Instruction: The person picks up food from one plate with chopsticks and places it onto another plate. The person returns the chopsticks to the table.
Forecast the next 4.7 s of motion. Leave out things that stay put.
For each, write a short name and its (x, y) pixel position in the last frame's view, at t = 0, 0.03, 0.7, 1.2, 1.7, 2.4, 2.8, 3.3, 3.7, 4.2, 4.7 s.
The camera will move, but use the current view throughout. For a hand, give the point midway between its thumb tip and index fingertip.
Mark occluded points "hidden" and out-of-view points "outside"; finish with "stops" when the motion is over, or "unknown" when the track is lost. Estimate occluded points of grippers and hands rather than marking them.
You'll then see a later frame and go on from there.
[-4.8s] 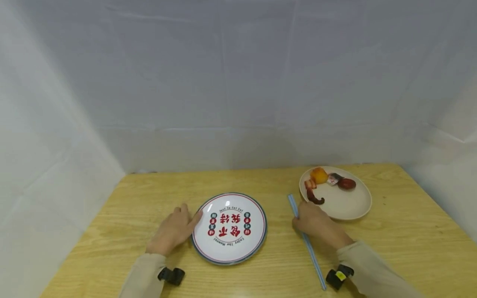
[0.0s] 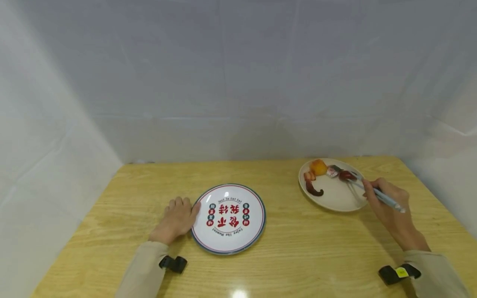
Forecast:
pair of light blue chopsticks: (374, 191) (374, 191) (374, 193) (373, 196) (372, 196) (369, 196) (367, 196) (365, 198) (364, 199) (363, 199) (357, 196)
reddish-brown oval food piece: (347, 176) (347, 176) (349, 178) (350, 179) (347, 178) (343, 177) (341, 178) (338, 180) (336, 178) (334, 179) (329, 176)
right hand: (355, 185) (355, 185) (355, 188) (355, 191) (354, 189) (350, 190) (347, 191) (344, 192) (343, 192) (341, 192) (336, 191)

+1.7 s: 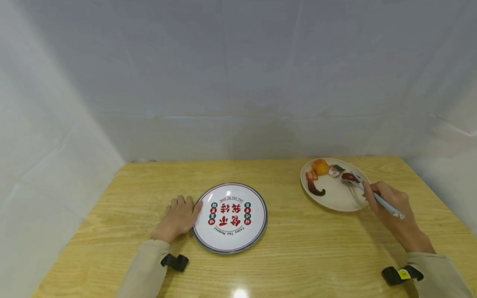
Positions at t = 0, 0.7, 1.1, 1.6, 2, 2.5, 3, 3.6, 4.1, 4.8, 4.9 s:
pair of light blue chopsticks: (375, 196) (371, 196) (369, 196) (368, 199) (367, 199) (365, 199) (359, 196) (354, 197) (350, 197) (345, 198) (344, 198)
reddish-brown oval food piece: (350, 178) (345, 177) (343, 178) (340, 180) (338, 179) (336, 179) (332, 176) (326, 177) (323, 176) (317, 175) (315, 175)
right hand: (356, 189) (352, 190) (350, 191) (347, 192) (345, 192) (343, 192) (338, 191) (332, 191) (328, 191) (322, 191) (322, 191)

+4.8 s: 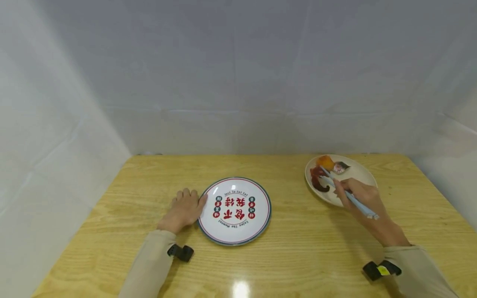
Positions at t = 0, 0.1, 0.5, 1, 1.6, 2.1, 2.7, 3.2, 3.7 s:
pair of light blue chopsticks: (349, 195) (348, 194) (345, 194) (342, 196) (334, 198) (318, 200) (303, 204) (296, 206) (285, 208)
reddish-brown oval food piece: (321, 171) (320, 171) (316, 172) (311, 172) (304, 172) (290, 174) (277, 180) (270, 181) (259, 184)
right hand: (326, 187) (326, 188) (324, 188) (320, 189) (312, 190) (298, 192) (285, 198) (278, 200) (269, 203)

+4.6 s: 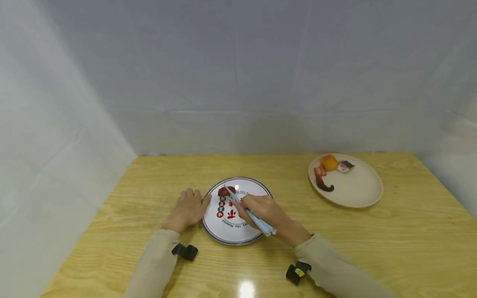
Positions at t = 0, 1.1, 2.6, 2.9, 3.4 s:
pair of light blue chopsticks: (247, 211) (245, 213) (253, 204) (259, 200) (286, 181)
right hand: (234, 207) (231, 208) (236, 201) (242, 198) (264, 179)

